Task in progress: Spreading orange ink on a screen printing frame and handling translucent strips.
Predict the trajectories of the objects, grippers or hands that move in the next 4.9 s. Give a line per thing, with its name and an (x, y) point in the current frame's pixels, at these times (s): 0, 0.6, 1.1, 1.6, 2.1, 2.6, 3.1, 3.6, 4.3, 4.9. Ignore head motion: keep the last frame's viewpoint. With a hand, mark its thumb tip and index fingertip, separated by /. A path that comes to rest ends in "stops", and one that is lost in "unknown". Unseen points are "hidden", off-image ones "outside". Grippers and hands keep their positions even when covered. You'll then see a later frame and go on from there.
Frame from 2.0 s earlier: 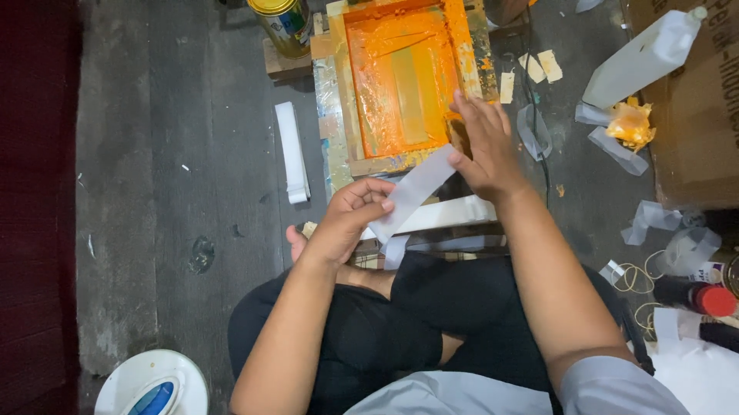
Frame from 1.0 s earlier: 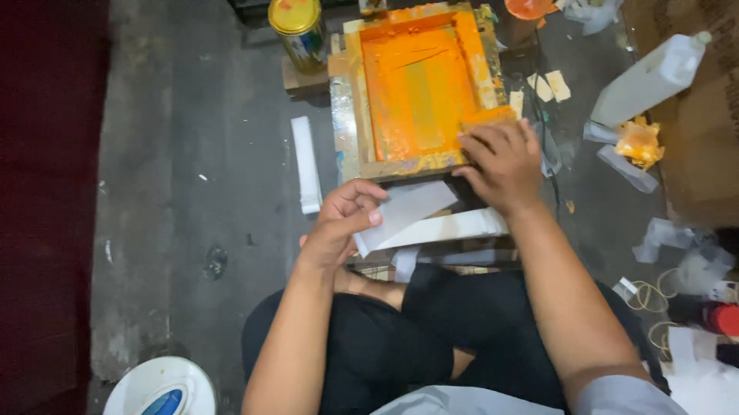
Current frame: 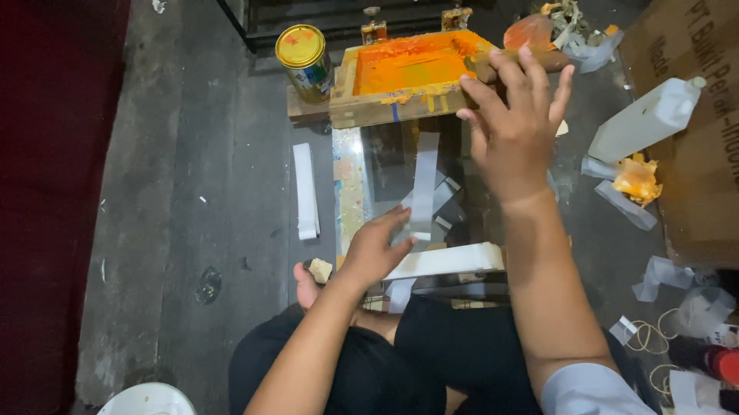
translucent plastic strip: (425, 184) (419, 172) (414, 172) (417, 185) hidden hidden hidden hidden hidden hidden
wooden screen printing frame with orange ink: (413, 75) (414, 75) (409, 82) (414, 97) (422, 132) stops
wooden squeegee: (520, 66) (520, 66) (514, 77) (507, 113) (482, 173) (480, 188) (436, 128) (425, 135) (438, 171) (429, 138)
left hand: (412, 243)/(409, 211) (436, 253)/(422, 218) (434, 247)/(417, 213) (430, 237)/(421, 204) (366, 216)/(355, 203) (369, 209)/(351, 187) (371, 198)/(332, 186) (372, 194)/(337, 185) (377, 194)/(343, 184) (377, 195)/(345, 185)
right hand: (463, 105)/(464, 81) (462, 108)/(463, 85) (460, 120)/(458, 96) (457, 160)/(462, 124) (457, 218)/(454, 175) (463, 222)/(454, 185) (452, 142)/(423, 120) (430, 147)/(402, 120) (436, 177)/(420, 165) (429, 149)/(409, 120)

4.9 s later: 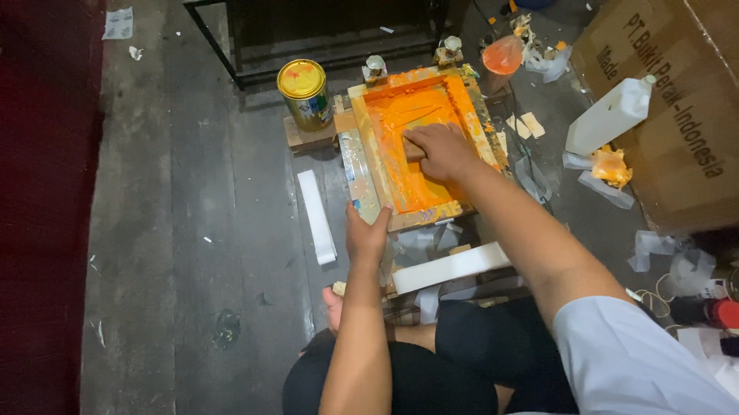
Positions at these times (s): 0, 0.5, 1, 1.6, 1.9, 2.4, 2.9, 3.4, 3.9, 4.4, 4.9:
wooden squeegee: (426, 148) (449, 200) (445, 200) (417, 126) (423, 153) (436, 163) (423, 145) (439, 175) (422, 137) (443, 200) (424, 132)
right hand: (429, 157)/(406, 135) (451, 212)/(436, 199) (441, 213)/(432, 199) (414, 144)/(411, 138) (418, 165)/(418, 160) (433, 180)/(426, 169) (415, 155)/(413, 151) (441, 185)/(429, 179) (413, 149)/(404, 133) (443, 209)/(432, 209) (418, 149)/(412, 145)

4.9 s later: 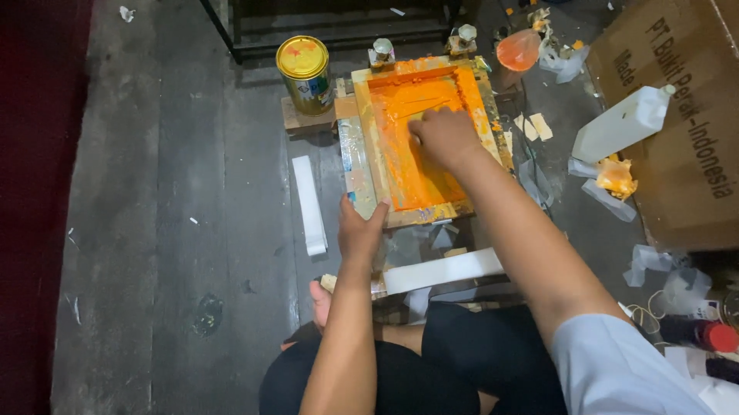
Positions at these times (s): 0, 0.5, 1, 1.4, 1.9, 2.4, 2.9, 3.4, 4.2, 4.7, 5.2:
wooden squeegee: (432, 127) (432, 155) (439, 165) (426, 140) (449, 196) (427, 132) (443, 201) (424, 128) (431, 147) (434, 164) (444, 200)
right hand: (425, 145)/(418, 139) (422, 161)/(413, 149) (435, 176)/(427, 167) (417, 148)/(415, 138) (446, 200)/(440, 200) (420, 137)/(417, 135) (440, 210)/(435, 208) (417, 138)/(409, 126) (428, 162)/(415, 153) (431, 179)/(418, 160) (436, 216)/(431, 206)

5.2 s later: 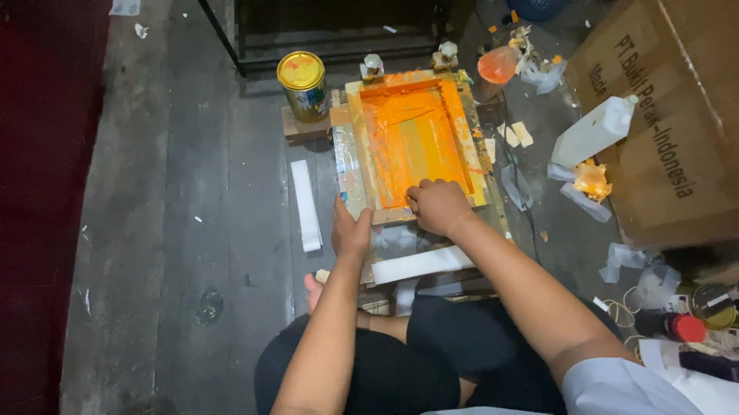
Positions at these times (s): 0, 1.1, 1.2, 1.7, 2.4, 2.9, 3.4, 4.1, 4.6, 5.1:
translucent plastic strip: hidden hidden hidden hidden hidden (434, 190) (446, 201) (432, 202) (443, 228) (426, 194)
wooden screen printing frame with orange ink: (415, 145) (415, 145) (415, 145) (415, 145) (417, 139) (429, 131) (433, 132) (432, 131) (427, 144) (423, 143)
wooden squeegee: (431, 201) (422, 137) (423, 146) (483, 174) (515, 164) (556, 149) (561, 147) (557, 152) (528, 183) (506, 183)
left hand: (369, 208)/(340, 195) (368, 211)/(341, 198) (368, 211)/(342, 198) (364, 211)/(338, 198) (381, 228)/(376, 238) (428, 193)/(429, 192) (430, 198)/(421, 190) (433, 224)/(437, 214) (413, 237)/(419, 222) (391, 215)/(391, 207)
right hand: (424, 215)/(419, 207) (407, 155)/(398, 129) (411, 167)/(402, 144) (468, 193)/(450, 173) (468, 200)/(463, 166) (481, 180)/(486, 141) (482, 180)/(486, 141) (482, 181)/(485, 145) (473, 205)/(467, 174) (465, 209)/(459, 179)

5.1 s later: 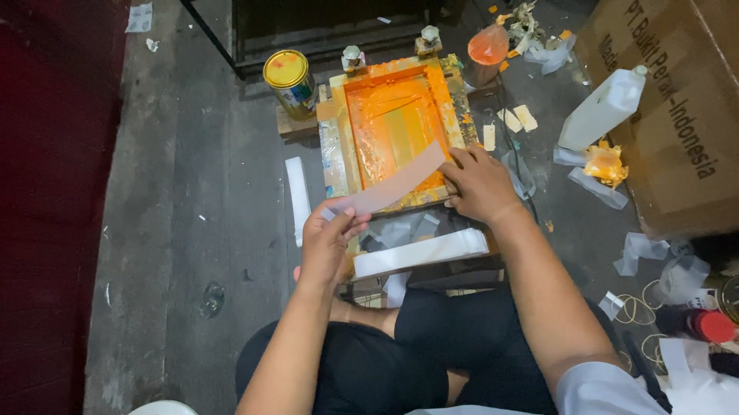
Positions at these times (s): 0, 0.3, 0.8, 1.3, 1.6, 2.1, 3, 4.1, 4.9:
translucent plastic strip: (390, 187) (387, 178) (398, 187) (382, 183) (378, 182) (388, 179) (403, 177) (302, 185) (291, 206)
left hand: (351, 210)/(352, 201) (352, 207)/(351, 199) (360, 214)/(359, 205) (345, 210)/(345, 201) (329, 203)/(331, 196) (326, 215)/(335, 197) (357, 214)/(353, 191) (268, 228)/(272, 217) (301, 243)/(298, 230)
right hand: (448, 202)/(441, 169) (422, 209)/(423, 172) (394, 185)/(398, 187) (426, 157)/(426, 158) (435, 157)/(432, 149) (450, 154)/(446, 149) (402, 171)/(403, 174) (347, 134)/(341, 127) (291, 168)/(283, 169)

